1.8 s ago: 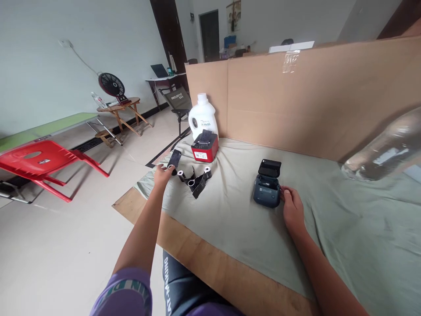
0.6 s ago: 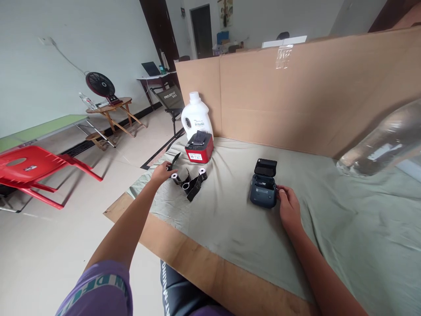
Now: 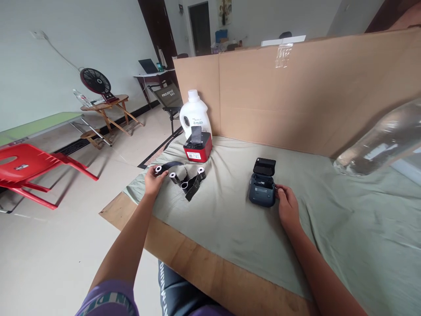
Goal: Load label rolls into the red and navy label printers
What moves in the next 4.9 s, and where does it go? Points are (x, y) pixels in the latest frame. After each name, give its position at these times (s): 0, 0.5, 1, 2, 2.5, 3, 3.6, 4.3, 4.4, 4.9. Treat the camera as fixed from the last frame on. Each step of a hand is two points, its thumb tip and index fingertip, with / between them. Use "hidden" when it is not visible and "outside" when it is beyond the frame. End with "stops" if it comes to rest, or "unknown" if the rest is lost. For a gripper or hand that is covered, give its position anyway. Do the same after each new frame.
black label roll with white core: (201, 172) (201, 172) (201, 172) (219, 169) (270, 174) (263, 178) (262, 180) (264, 191) (264, 191) hidden
left hand: (168, 171)/(162, 167) (170, 172)/(163, 171) (171, 174)/(163, 174) (224, 174)/(225, 158) (271, 176)/(261, 162) (252, 183)/(256, 181) (258, 196)/(268, 190) (262, 210)/(273, 207) stops
right hand: (280, 189)/(275, 186) (280, 189)/(275, 186) (280, 189)/(275, 186) (278, 187)/(274, 183) (275, 179)/(270, 175) (268, 179)/(265, 176) (268, 181)/(266, 177) (273, 179)/(271, 171) (273, 183)/(270, 176) (266, 186)/(266, 176)

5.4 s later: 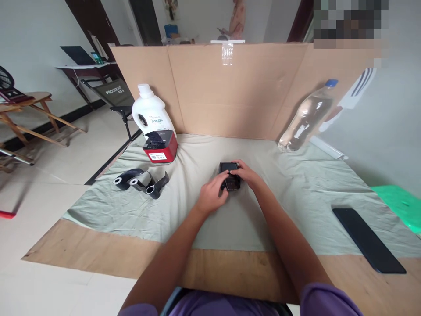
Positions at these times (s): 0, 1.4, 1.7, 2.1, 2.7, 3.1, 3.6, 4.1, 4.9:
navy label printer: (230, 176) (229, 177) (229, 178) (228, 177) (232, 176) (230, 176) (232, 175) (289, 164) (296, 162)
left hand: (224, 190)/(230, 177) (217, 184)/(222, 176) (217, 186)/(222, 178) (219, 184)/(219, 173) (230, 189)/(225, 167) (230, 190)/(226, 170) (236, 187)/(226, 169) (296, 178)/(287, 162) unknown
right hand: (231, 172)/(230, 163) (234, 170)/(234, 163) (234, 170)/(234, 162) (236, 169)/(233, 165) (245, 179)/(238, 165) (245, 182)/(236, 169) (236, 184)/(236, 171) (285, 171)/(291, 167) (296, 160)/(319, 157)

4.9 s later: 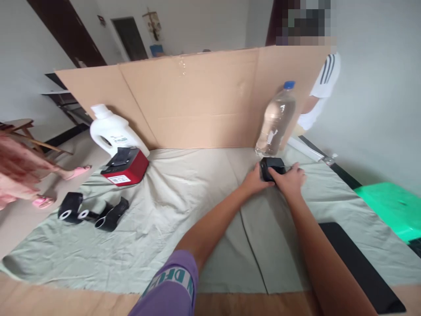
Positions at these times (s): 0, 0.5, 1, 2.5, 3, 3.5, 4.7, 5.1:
red label printer with black lid: (126, 167) (126, 167) (125, 165) (200, 199) (198, 201) (197, 201) (197, 202) (194, 204)
right hand: (270, 168)/(294, 162) (174, 187)/(175, 173) (121, 180)/(137, 158) (203, 224)/(215, 195) (200, 225)/(213, 195) (203, 225)/(213, 196) (201, 228)/(212, 195) (199, 228)/(212, 196)

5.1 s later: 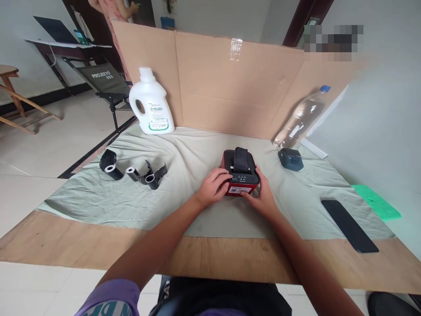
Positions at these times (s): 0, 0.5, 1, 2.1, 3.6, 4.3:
thin black label roll with white core: hidden hidden hidden hidden (240, 170) (225, 151)
left hand: (226, 183)/(232, 177) (221, 178)/(228, 171) (222, 180)/(230, 177) (224, 170)/(235, 160) (232, 195)/(234, 194) (219, 152)/(222, 146)
right hand: (242, 192)/(256, 168) (240, 195)/(256, 168) (242, 194)/(257, 169) (245, 193)/(257, 169) (240, 167)/(237, 170) (231, 158)/(225, 156)

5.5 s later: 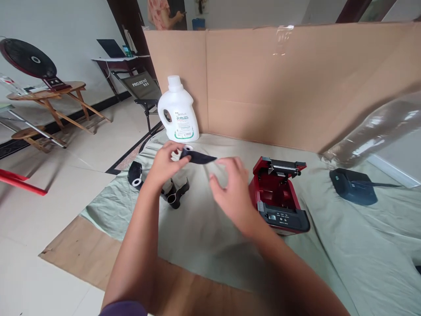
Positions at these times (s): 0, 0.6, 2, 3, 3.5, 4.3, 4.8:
black label roll with white core: (162, 190) (162, 190) (252, 185) (282, 196) (275, 192) (273, 200) (273, 201)
thin black label roll with white core: (191, 154) (177, 167) stops
left hand: (190, 157)/(189, 151) (169, 166)/(167, 155) (268, 194)/(254, 172) (291, 235)/(268, 249) (288, 232)/(264, 246) (290, 232)/(268, 248) (292, 233)/(274, 252)
right hand: (213, 175)/(214, 165) (185, 219)/(182, 210) (272, 191)/(266, 189) (295, 195)/(293, 192) (285, 194)/(280, 188) (279, 196)/(271, 193) (278, 192)/(269, 188)

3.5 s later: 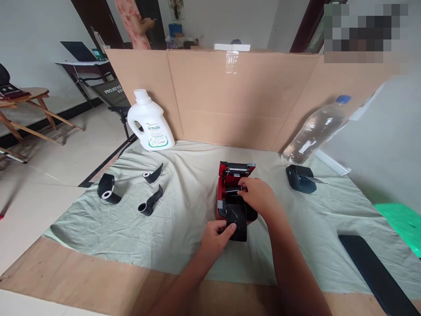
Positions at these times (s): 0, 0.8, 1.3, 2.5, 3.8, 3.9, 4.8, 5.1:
black label roll with white core: (234, 190) (233, 197) (233, 198) (238, 219) stops
left hand: (236, 223)/(221, 237) (238, 222)/(225, 238) (239, 223)/(228, 241) (236, 226)/(229, 243) (236, 230)/(235, 248) (233, 229)/(231, 248) (222, 199)/(220, 180) (222, 199)/(220, 181)
right hand: (242, 191)/(239, 186) (238, 193)/(234, 191) (237, 190)/(231, 187) (251, 195)/(249, 178) stops

